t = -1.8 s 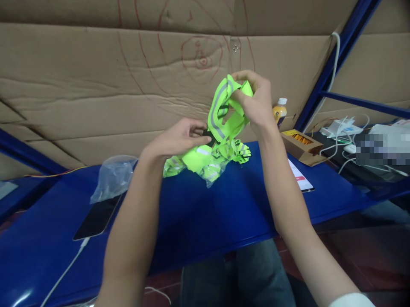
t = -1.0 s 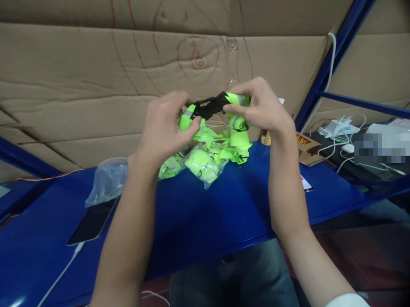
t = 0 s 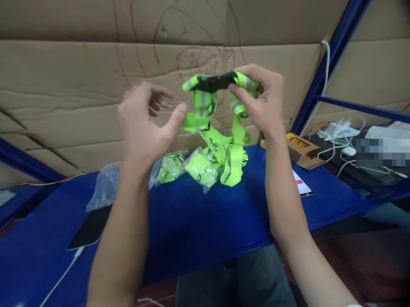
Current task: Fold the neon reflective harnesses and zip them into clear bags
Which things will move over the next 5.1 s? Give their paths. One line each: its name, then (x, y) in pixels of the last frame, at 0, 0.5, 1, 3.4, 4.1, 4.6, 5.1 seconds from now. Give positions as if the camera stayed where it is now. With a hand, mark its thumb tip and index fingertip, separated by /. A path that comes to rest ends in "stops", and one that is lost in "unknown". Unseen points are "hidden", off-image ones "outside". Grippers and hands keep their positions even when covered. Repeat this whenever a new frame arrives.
neon reflective harness with black buckle: (221, 111) (199, 136) (207, 140) (203, 177) (199, 174) (199, 171) (204, 165)
left hand: (186, 107)/(173, 94) (188, 110)/(194, 118) (208, 134)/(200, 116) (54, 84)/(51, 95) (191, 139)/(190, 135) (201, 129)/(194, 119) (178, 98)/(194, 123)
right hand: (229, 86)/(226, 85) (196, 108)/(193, 106) (196, 127)/(197, 112) (303, 64)/(296, 65) (191, 125)/(200, 124) (187, 101)/(184, 111) (205, 119)/(199, 117)

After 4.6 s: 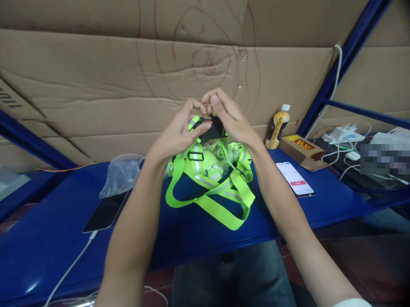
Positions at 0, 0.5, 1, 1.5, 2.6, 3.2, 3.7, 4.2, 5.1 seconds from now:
neon reflective harness with black buckle: (211, 166) (215, 161) (208, 160) (206, 160) (208, 149) (202, 137) (209, 149) (201, 138) (208, 132)
left hand: (215, 127)/(208, 117) (198, 97)/(207, 120) (208, 142)/(203, 129) (201, 113)/(198, 134) (199, 106)/(198, 122) (203, 123)/(194, 101) (221, 143)/(219, 127) (203, 114)/(198, 120) (214, 115)/(211, 115)
right hand: (206, 100)/(200, 109) (219, 117)/(213, 115) (216, 138)/(213, 126) (212, 133)/(215, 124) (211, 115)/(208, 105) (203, 106)/(199, 89) (215, 150)/(231, 141) (214, 125)/(201, 121) (215, 132)/(219, 132)

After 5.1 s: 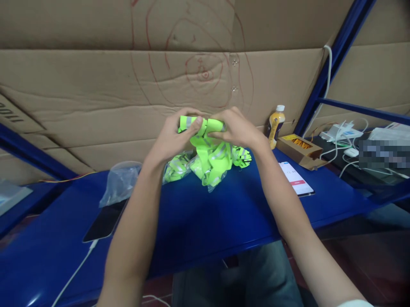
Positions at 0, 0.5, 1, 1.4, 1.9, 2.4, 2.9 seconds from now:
neon reflective harness with black buckle: (202, 136) (207, 136) (196, 138) (193, 133) (203, 132) (190, 138) (199, 134)
left hand: (207, 120)/(205, 120) (201, 107)/(204, 126) unknown
right hand: (210, 136)/(214, 136) (200, 136)/(202, 129) (197, 133)/(190, 117) (197, 137)/(189, 111) (203, 146)/(210, 137) (201, 140)/(188, 126) (201, 143)/(198, 112)

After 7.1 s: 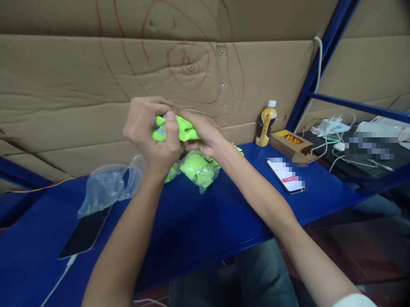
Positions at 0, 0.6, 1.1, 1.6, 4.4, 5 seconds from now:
neon reflective harness with black buckle: (176, 130) (176, 117) (168, 117) (177, 122) (194, 134) (214, 159)
left hand: (173, 112)/(174, 118) (163, 105)/(170, 117) (113, 81)/(167, 108) unknown

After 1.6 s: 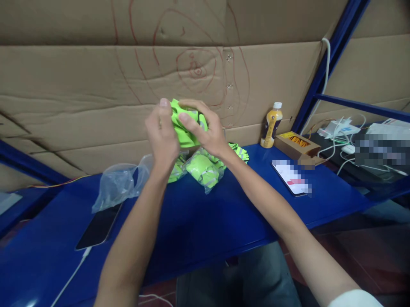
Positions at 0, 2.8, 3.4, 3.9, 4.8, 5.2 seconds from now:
neon reflective harness with black buckle: (186, 125) (201, 136) (219, 160) (220, 160) (215, 165) (217, 163)
clear plastic zip bag: (145, 171) (145, 171) (147, 168) (161, 171) (194, 177) (195, 171)

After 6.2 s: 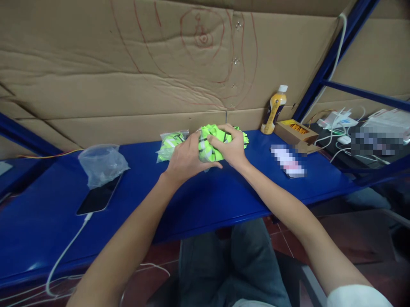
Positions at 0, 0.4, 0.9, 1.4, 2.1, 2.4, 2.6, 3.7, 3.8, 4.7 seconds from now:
neon reflective harness with black buckle: (212, 142) (213, 145) (208, 152) (212, 153) (207, 149) (203, 147) (204, 150) (206, 153) (201, 151) (196, 153)
clear plastic zip bag: (197, 151) (194, 153) (190, 158) (188, 159) (185, 157) (181, 152) (177, 157) (183, 156) (182, 151) (187, 152)
left hand: (222, 168)/(204, 132) (224, 160)/(202, 134) (218, 176)/(205, 138) (225, 171)/(207, 124) (213, 159)/(202, 140) (208, 158)/(196, 138) (208, 157)/(200, 142) (214, 160)/(207, 143) (211, 155)/(202, 139) (199, 150)/(197, 140)
right hand: (208, 137)/(211, 134) (204, 139)/(209, 137) (197, 149)/(202, 149) (202, 156)/(200, 149) (204, 154)/(201, 142) (203, 157)/(196, 138) (200, 157)/(196, 148) (199, 156)/(210, 143) (197, 150)/(208, 141) (193, 172)/(187, 155)

